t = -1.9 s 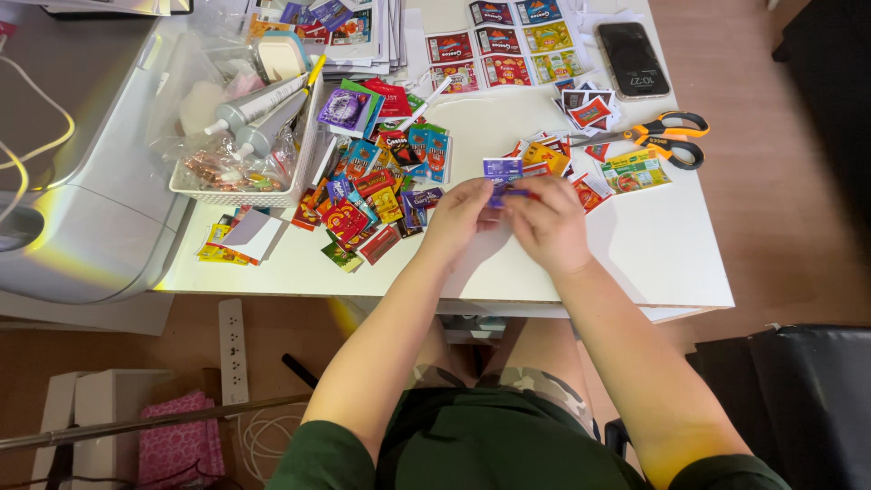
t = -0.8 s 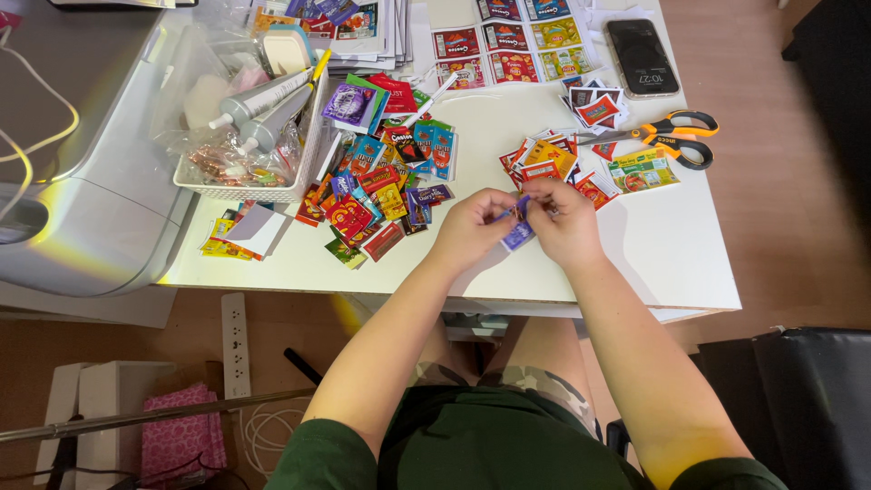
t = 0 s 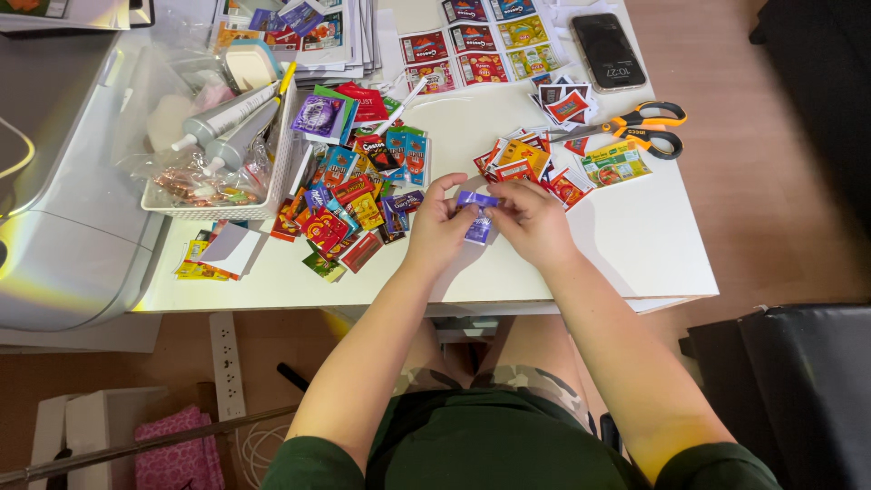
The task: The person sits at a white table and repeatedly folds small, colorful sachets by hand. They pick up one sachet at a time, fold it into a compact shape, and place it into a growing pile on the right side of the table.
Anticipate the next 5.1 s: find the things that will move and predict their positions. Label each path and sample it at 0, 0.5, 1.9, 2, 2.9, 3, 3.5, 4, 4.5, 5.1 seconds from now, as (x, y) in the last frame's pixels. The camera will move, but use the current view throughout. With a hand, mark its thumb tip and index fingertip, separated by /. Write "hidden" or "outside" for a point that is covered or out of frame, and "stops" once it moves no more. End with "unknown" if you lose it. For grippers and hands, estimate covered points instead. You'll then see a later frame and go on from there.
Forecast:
purple paper sachet: (478, 215) (475, 213) (494, 202) (495, 203) (476, 204) (474, 200) (481, 206) (487, 207) (487, 214) (491, 216)
left hand: (476, 212)/(468, 179) (462, 208)/(461, 175) (490, 216)/(497, 210) (486, 214)/(496, 205) (476, 205)/(468, 179) (474, 205)/(464, 176) (479, 206)/(475, 187) (480, 206)/(476, 188) (485, 204)/(486, 199) (485, 206)/(484, 190)
right hand: (490, 211)/(490, 191) (479, 226)/(486, 195) (490, 205)/(493, 193) (498, 202)/(497, 191) (489, 208)/(487, 211) (481, 214)/(483, 208) (483, 215)/(487, 195) (490, 210)/(493, 197) (492, 218)/(495, 209) (491, 217)/(492, 202)

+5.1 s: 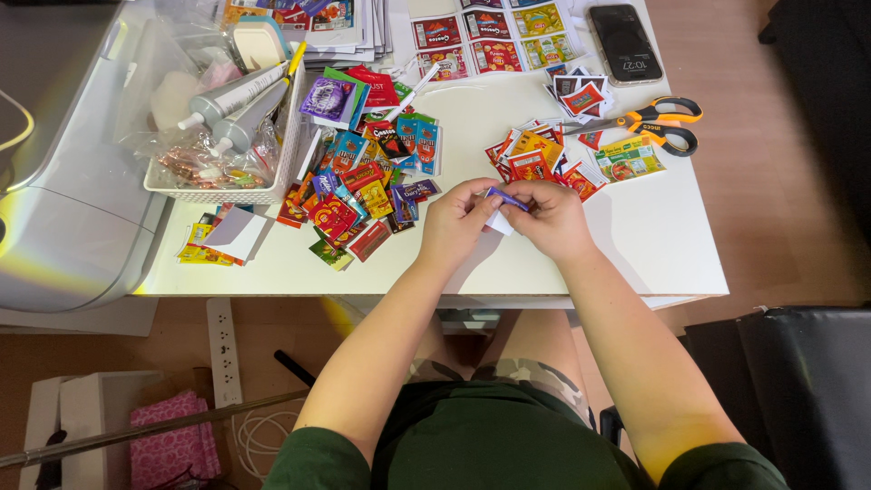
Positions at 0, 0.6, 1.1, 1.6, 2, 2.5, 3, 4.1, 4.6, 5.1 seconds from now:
left hand: (497, 199)/(497, 182) (492, 198)/(496, 189) (486, 194)/(493, 184) (485, 194)/(493, 181) (484, 194)/(489, 181) (496, 198)/(496, 186) (494, 203)/(501, 193) (490, 195)/(495, 200) (502, 211)/(498, 208) (495, 197)/(500, 210)
right hand: (502, 210)/(504, 195) (500, 205)/(504, 194) (503, 207)/(505, 199) (500, 210)/(505, 198) (503, 208)/(508, 199) (503, 207)/(505, 203) (505, 208)/(503, 202) (512, 205)/(507, 206) stops

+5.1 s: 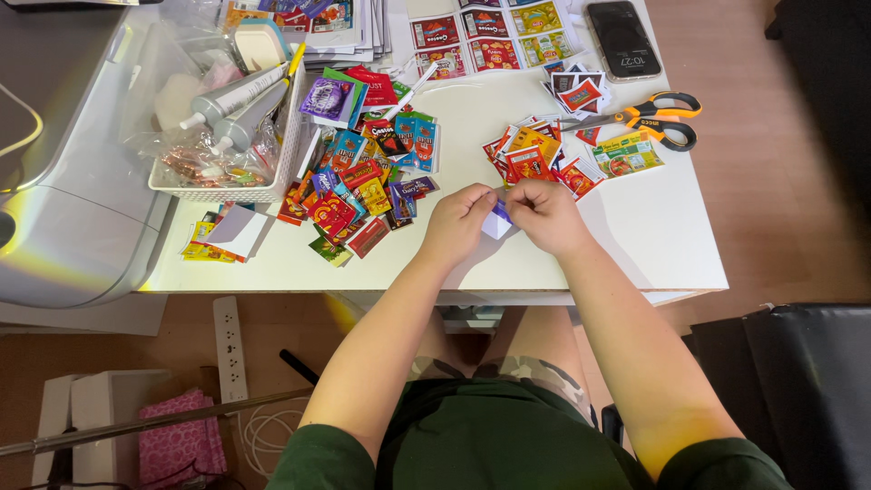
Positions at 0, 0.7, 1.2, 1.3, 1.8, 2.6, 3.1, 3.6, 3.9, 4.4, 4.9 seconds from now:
left hand: (492, 192)/(498, 206) (493, 193)/(496, 202) (498, 198)/(500, 208) (499, 201)/(500, 209) (500, 203)/(500, 208) (499, 205)/(500, 208) (497, 206)/(499, 208) (499, 203)/(498, 202) (495, 196)/(494, 202) (473, 180)/(478, 188) (471, 180)/(475, 187)

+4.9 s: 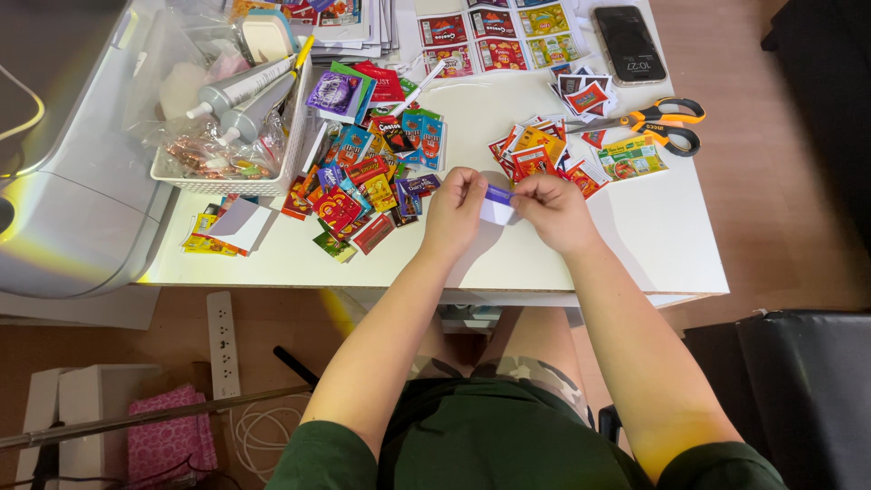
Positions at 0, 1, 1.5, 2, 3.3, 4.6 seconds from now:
purple paper sachet: (497, 204) (511, 192) (500, 196) (503, 193) (505, 186) (507, 199)
left hand: (479, 178)/(482, 185) (507, 203)/(504, 202) (494, 189)/(503, 199) (488, 180)/(502, 190) (495, 185)/(500, 181) (494, 190)/(497, 198)
right hand: (513, 200)/(512, 195) (515, 187)/(521, 175) (511, 195)/(511, 185) (500, 207)/(503, 187) (513, 196)/(510, 182) (513, 195)/(510, 182)

